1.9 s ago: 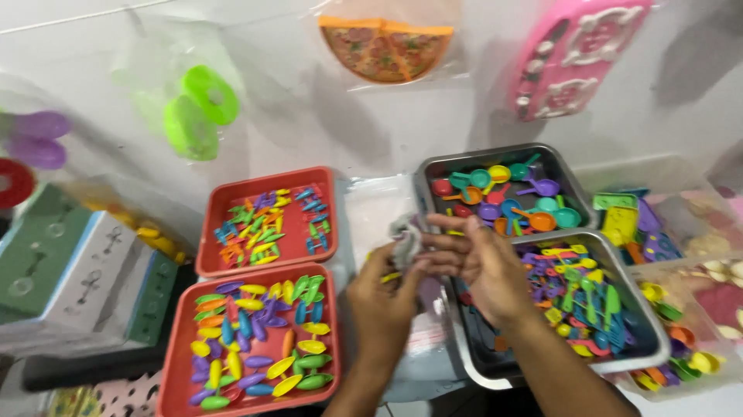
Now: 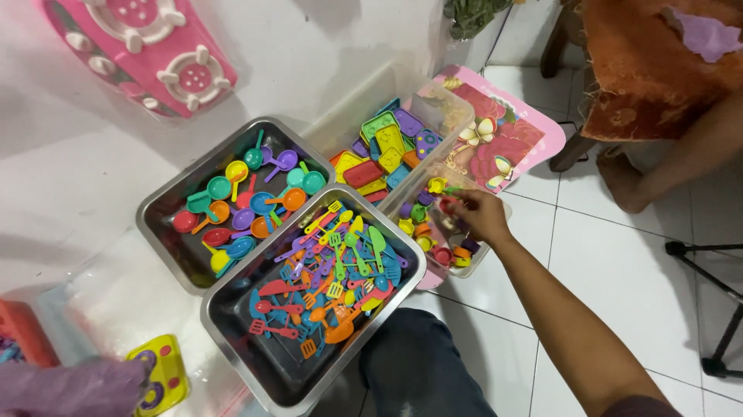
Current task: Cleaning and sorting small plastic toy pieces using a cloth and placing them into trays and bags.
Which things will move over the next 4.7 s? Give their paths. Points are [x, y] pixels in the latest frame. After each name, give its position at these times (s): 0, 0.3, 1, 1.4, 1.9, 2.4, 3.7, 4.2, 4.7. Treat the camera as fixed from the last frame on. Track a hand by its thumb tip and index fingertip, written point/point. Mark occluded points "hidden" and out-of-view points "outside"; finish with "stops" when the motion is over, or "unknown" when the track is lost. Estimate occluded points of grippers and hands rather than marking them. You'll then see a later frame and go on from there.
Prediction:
purple cloth: hidden [77, 404] [98, 413] outside outside outside outside outside outside
small red toy pot: [448, 206] [448, 190] [75, 405] outside outside [120, 347] [61, 383] [63, 377] [45, 413]
right hand: [450, 210]/[454, 199] [466, 186]/[461, 184] outside/[54, 385] outside/[13, 413] outside/[10, 410] [137, 364]/[123, 331] outside/[47, 364] [86, 407]/[45, 367] outside/[30, 390]

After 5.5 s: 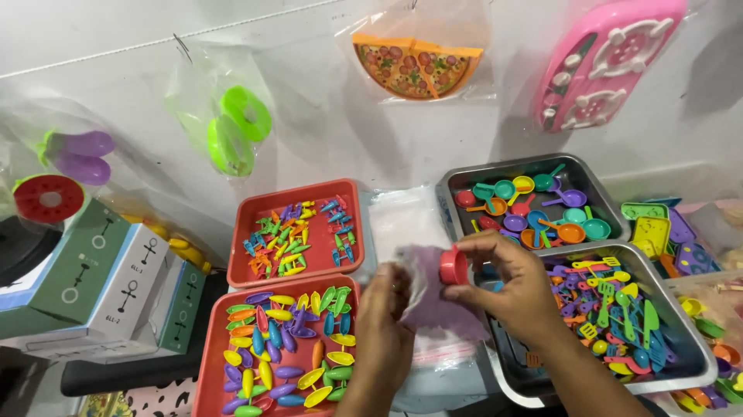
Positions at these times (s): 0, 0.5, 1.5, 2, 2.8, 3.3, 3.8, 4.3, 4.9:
purple cloth: [434, 292] [448, 308] [431, 317] [428, 313] [420, 278] [420, 284] [448, 261] [423, 269] [432, 285]
small red toy pot: [454, 266] [450, 279] [434, 299] [420, 293] [437, 277] [432, 271] [459, 286] [433, 276] [444, 276]
left hand: [384, 274]/[425, 258] [429, 289]/[448, 285] [405, 291]/[416, 276] [406, 296]/[403, 273] [418, 285]/[425, 272] [421, 290]/[420, 277] [445, 308]/[440, 272] [423, 301]/[413, 268] [437, 296]/[431, 273]
right hand: [447, 297]/[457, 252] [462, 305]/[443, 269] [436, 328]/[423, 282] [424, 334]/[426, 277] [440, 300]/[439, 279] [441, 291]/[435, 262] [449, 305]/[454, 274] [446, 293]/[434, 271] [454, 300]/[449, 265]

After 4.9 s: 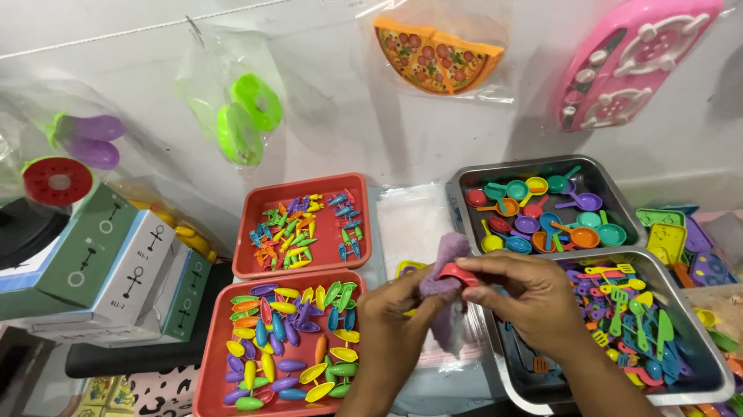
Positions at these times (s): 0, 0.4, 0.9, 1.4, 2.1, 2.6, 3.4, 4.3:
purple cloth: [446, 284] [438, 271] [431, 269] [452, 268] [435, 276] [434, 279] [336, 251] [230, 265]
small red toy pot: [457, 275] [460, 274] [464, 258] [456, 289] [454, 279] [451, 274] [444, 247] [432, 233]
yellow toy stove: [409, 273] [409, 273] [409, 273] [409, 273] [409, 273] [409, 273] [409, 273] [399, 289]
left hand: [450, 296]/[445, 272] [445, 294]/[434, 259] [417, 272]/[423, 250] [445, 306]/[444, 263] [435, 297]/[438, 265] [433, 295]/[434, 263] [307, 249]/[319, 231] [195, 278]/[216, 259]
right hand: [467, 300]/[464, 264] [470, 283]/[455, 257] [474, 272]/[475, 238] [458, 294]/[454, 284] [456, 308]/[448, 258] [462, 290]/[456, 259] [451, 243]/[442, 233] [418, 315]/[407, 275]

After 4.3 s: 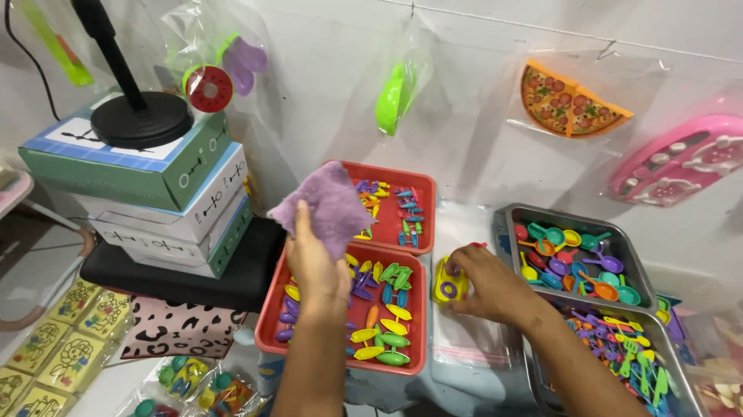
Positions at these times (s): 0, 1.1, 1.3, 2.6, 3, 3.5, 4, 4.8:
purple cloth: [325, 208] [450, 237] [460, 243] [503, 267] [502, 270] [522, 289] [492, 269] [497, 273]
yellow toy stove: [450, 281] [495, 248] stops
blue toy frying pan: hidden hidden [560, 275] [523, 256] [494, 254] hidden hidden hidden
left hand: [298, 208]/[309, 200] [445, 231]/[455, 239] [453, 233]/[462, 242] [498, 284]/[504, 272] [499, 277]/[494, 253] [512, 303]/[526, 285] [486, 265]/[487, 259] [493, 274]/[496, 276]
right hand: [454, 311]/[452, 274] [552, 282]/[557, 282] [562, 275]/[564, 272] [523, 280]/[520, 272] [509, 289]/[503, 278] [527, 314]/[524, 309] [514, 300]/[504, 281] [519, 284]/[516, 259]

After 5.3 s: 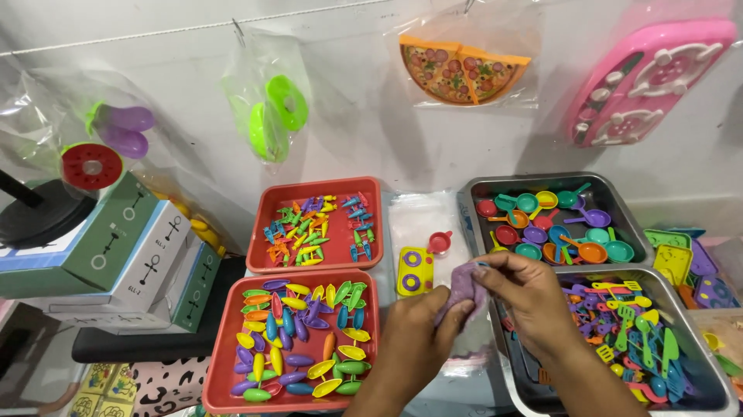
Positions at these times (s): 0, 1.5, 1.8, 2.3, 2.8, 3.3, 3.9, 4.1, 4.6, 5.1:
purple cloth: [463, 292] [430, 290] [438, 293] [437, 291] [433, 296] [348, 270] [397, 282] [409, 283] [415, 282] [420, 283]
blue toy frying pan: [482, 266] [417, 265] [440, 272] [441, 277] [441, 278] [458, 304] [462, 271] stops
left hand: [463, 307]/[448, 322] [411, 275]/[430, 270] [427, 283]/[442, 279] [428, 294]/[430, 267] [417, 291]/[425, 274] [284, 257]/[335, 236] [377, 266]/[394, 257] [398, 268]/[411, 263] [405, 266]/[416, 265] [412, 269]/[420, 266]
right hand: [483, 277]/[473, 264] [475, 295]/[449, 287] [458, 308]/[453, 278] [467, 293]/[459, 279] [469, 295]/[461, 281] [471, 286]/[468, 281] [567, 327]/[569, 307] [571, 337]/[569, 321] [575, 368]/[576, 348] [555, 361]/[561, 341]

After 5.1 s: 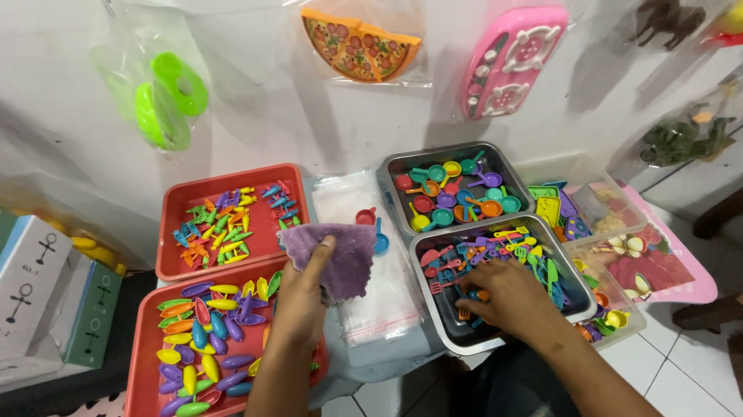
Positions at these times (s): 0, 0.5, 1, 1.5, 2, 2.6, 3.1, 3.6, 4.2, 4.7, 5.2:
purple cloth: [334, 257] [336, 257] [336, 259] [381, 268] [332, 265] [346, 264] [356, 269] [364, 273] [356, 268] [350, 263] [359, 264]
blue toy utensil set: hidden hidden [474, 286] [474, 219] [351, 237] [365, 242] [386, 257] [404, 260] [393, 269] [390, 272] [391, 280]
left hand: [324, 244]/[334, 242] [327, 245]/[337, 242] [327, 245]/[339, 245] [358, 247]/[375, 245] [341, 246]/[342, 240] [353, 250]/[356, 245] [369, 263]/[369, 252] [373, 266]/[374, 259] [369, 265]/[368, 263] [369, 265]/[363, 264] [380, 269]/[379, 261]
right hand: [461, 306]/[464, 288] [461, 303]/[459, 268] [496, 288]/[489, 244] [499, 254]/[493, 215] unknown

